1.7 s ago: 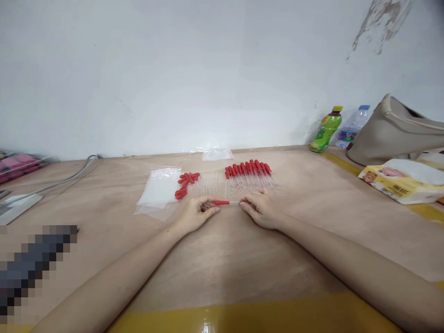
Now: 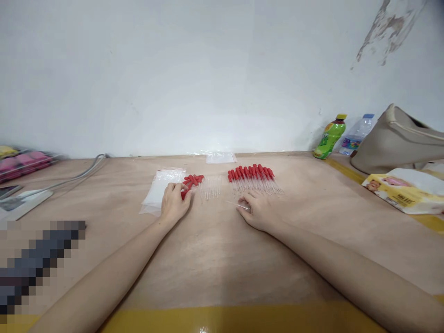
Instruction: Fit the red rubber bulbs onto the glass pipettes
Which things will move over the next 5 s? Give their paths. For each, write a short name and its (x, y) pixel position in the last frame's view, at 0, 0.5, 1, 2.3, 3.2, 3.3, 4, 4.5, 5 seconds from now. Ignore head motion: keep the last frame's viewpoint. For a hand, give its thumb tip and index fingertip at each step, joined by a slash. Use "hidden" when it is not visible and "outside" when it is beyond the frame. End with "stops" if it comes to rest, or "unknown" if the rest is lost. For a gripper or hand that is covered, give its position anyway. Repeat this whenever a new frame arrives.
red rubber bulb: (184, 193) (184, 191) (207, 198) (216, 209) (218, 211) (218, 211) (218, 209) (219, 213) (217, 210)
clear glass pipette: (241, 205) (235, 205) (235, 201) (232, 209) (232, 212) (232, 212) (231, 209) (232, 213) (232, 209)
left hand: (191, 191)/(188, 190) (187, 190)/(189, 189) (208, 198)/(211, 198) (224, 210)/(225, 210) (227, 213)/(227, 212) (227, 214)/(227, 212) (227, 211)/(227, 209) (228, 215)/(229, 214) (227, 212)/(225, 210)
right hand: (239, 206)/(240, 204) (239, 205)/(239, 207) (240, 203)/(238, 204) (237, 209)/(231, 210) (237, 211)/(234, 214) (237, 212)/(234, 216) (235, 209)/(236, 217) (237, 212)/(235, 215) (236, 212)/(235, 213)

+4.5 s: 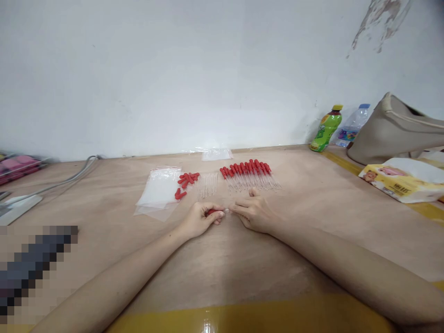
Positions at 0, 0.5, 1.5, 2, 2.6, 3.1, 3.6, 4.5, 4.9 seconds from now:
red rubber bulb: (215, 212) (213, 208) (218, 207) (219, 211) (219, 210) (243, 166) (241, 164) hidden hidden
clear glass pipette: (229, 211) (228, 207) (231, 207) (230, 210) (231, 209) (248, 180) (245, 177) hidden hidden
left hand: (225, 213)/(226, 212) (224, 210)/(221, 208) (223, 211)/(223, 209) (224, 215)/(225, 212) (224, 214)/(225, 211) (221, 209)/(220, 206) (223, 211)/(221, 210) (222, 211)/(222, 210) (212, 201)/(212, 202)
right hand: (234, 209)/(232, 212) (233, 209)/(232, 210) (235, 206)/(234, 209) (233, 208)/(239, 216) (231, 206)/(239, 218) (248, 186)/(247, 184) (245, 177)/(245, 180) (227, 178)/(235, 186) (215, 182)/(218, 184)

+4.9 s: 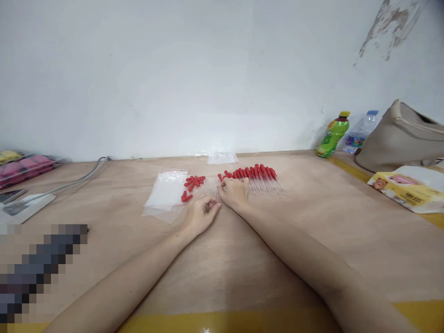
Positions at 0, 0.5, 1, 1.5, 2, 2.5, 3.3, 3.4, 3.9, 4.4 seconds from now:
red rubber bulb: (189, 197) (190, 196) (188, 195) (192, 192) (204, 199) (221, 209) (223, 214) stops
clear glass pipette: hidden hidden hidden (221, 186) (227, 193) (236, 211) stops
left hand: (219, 204)/(218, 205) (196, 198)/(191, 194) (191, 197)/(189, 196) (192, 194)/(194, 190) (206, 201)/(210, 198) (226, 213)/(227, 209) (226, 215)/(229, 214) stops
right hand: (221, 185)/(224, 188) (221, 185)/(226, 188) (222, 186)/(225, 190) (224, 181)/(226, 188) (232, 195)/(227, 193) (246, 211)/(240, 208) (243, 212)/(239, 214) (243, 213)/(239, 214) (243, 211)/(237, 214) (244, 213)/(241, 214)

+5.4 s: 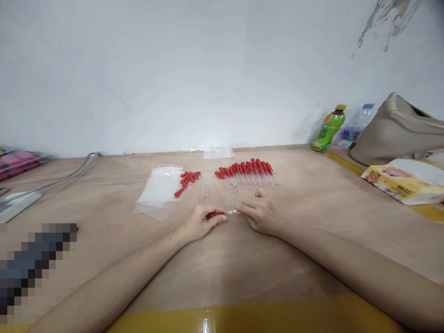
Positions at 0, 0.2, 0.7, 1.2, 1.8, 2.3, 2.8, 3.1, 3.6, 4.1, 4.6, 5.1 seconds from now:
red rubber bulb: (216, 215) (217, 215) (216, 207) (217, 210) (219, 214) (218, 209) (219, 212) (219, 208) (255, 162) hidden hidden hidden
clear glass pipette: (233, 213) (232, 213) (233, 205) (233, 209) (233, 214) (233, 208) (233, 211) (232, 208) (259, 178) hidden hidden hidden
left hand: (226, 218)/(228, 216) (227, 217)/(229, 214) (224, 210)/(223, 208) (228, 214)/(225, 213) (227, 218)/(227, 215) (226, 212)/(227, 212) (226, 215)/(228, 211) (225, 212)/(226, 206) (225, 213)/(222, 215) (227, 218)/(217, 222) (194, 188)/(192, 187) (185, 189)/(185, 188)
right hand: (243, 209)/(239, 212) (241, 210)/(238, 213) (240, 206)/(239, 207) (240, 209)/(241, 214) (236, 209)/(243, 221) (239, 208)/(240, 211) (236, 209)/(243, 221) (237, 209)/(243, 218) (256, 186)/(255, 186) (238, 179)/(242, 186) (227, 180)/(233, 185) (225, 190)/(228, 194)

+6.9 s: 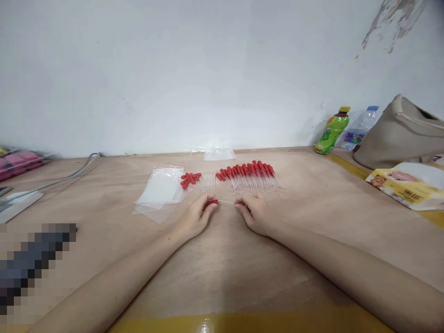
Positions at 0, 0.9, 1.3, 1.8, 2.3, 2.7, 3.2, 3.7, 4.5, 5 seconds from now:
red rubber bulb: (213, 202) (214, 212) (213, 206) (214, 211) (216, 214) (218, 206) (221, 207) (220, 206) (244, 168) hidden
left hand: (215, 204)/(217, 202) (221, 214)/(221, 214) (220, 209)/(221, 206) (221, 213)/(221, 212) (222, 217)/(225, 215) (222, 210)/(225, 205) (222, 211)/(228, 204) (222, 210)/(227, 207) (220, 207)/(224, 204) (220, 208)/(224, 204)
right hand: (239, 205)/(236, 208) (239, 208)/(239, 212) (238, 206)/(237, 207) (238, 209)/(237, 213) (234, 209)/(238, 221) (233, 205)/(234, 209) (236, 207)/(233, 207) (235, 207)/(233, 209) (243, 172)/(247, 181) (235, 173)/(241, 180)

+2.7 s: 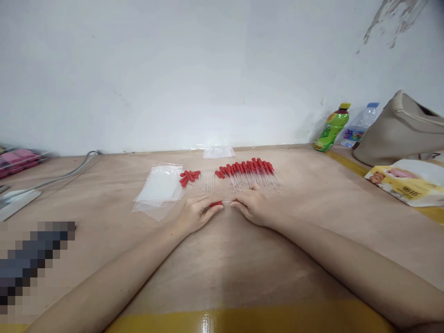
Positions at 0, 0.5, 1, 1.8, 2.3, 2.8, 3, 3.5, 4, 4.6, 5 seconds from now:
red rubber bulb: (216, 203) (220, 204) (219, 204) (243, 166) hidden hidden hidden hidden hidden hidden hidden
red rubber bulb: (184, 183) (184, 183) (184, 183) (184, 183) (184, 183) (185, 185) (186, 185) (187, 186) (188, 189) (208, 194) (214, 198)
clear glass pipette: hidden hidden hidden hidden hidden (213, 187) (216, 189) (236, 201) (233, 198) (233, 192) (226, 198)
left hand: (221, 207)/(224, 202) (221, 208)/(227, 202) (221, 208)/(226, 204) (219, 205)/(223, 201) (219, 205)/(223, 202) (201, 191)/(198, 188) (196, 189)/(192, 178) (196, 187)/(192, 182) (194, 187)/(194, 185) (208, 198)/(211, 191) (215, 200)/(221, 198)
right hand: (232, 203)/(233, 206) (235, 204)/(232, 204) (234, 204)/(232, 206) (242, 170)/(246, 179) (234, 171)/(240, 178) (215, 183)/(219, 187) (218, 185)/(221, 190) (238, 205)/(243, 205) (240, 200)/(243, 203) (244, 196)/(236, 190) (239, 202)/(228, 199)

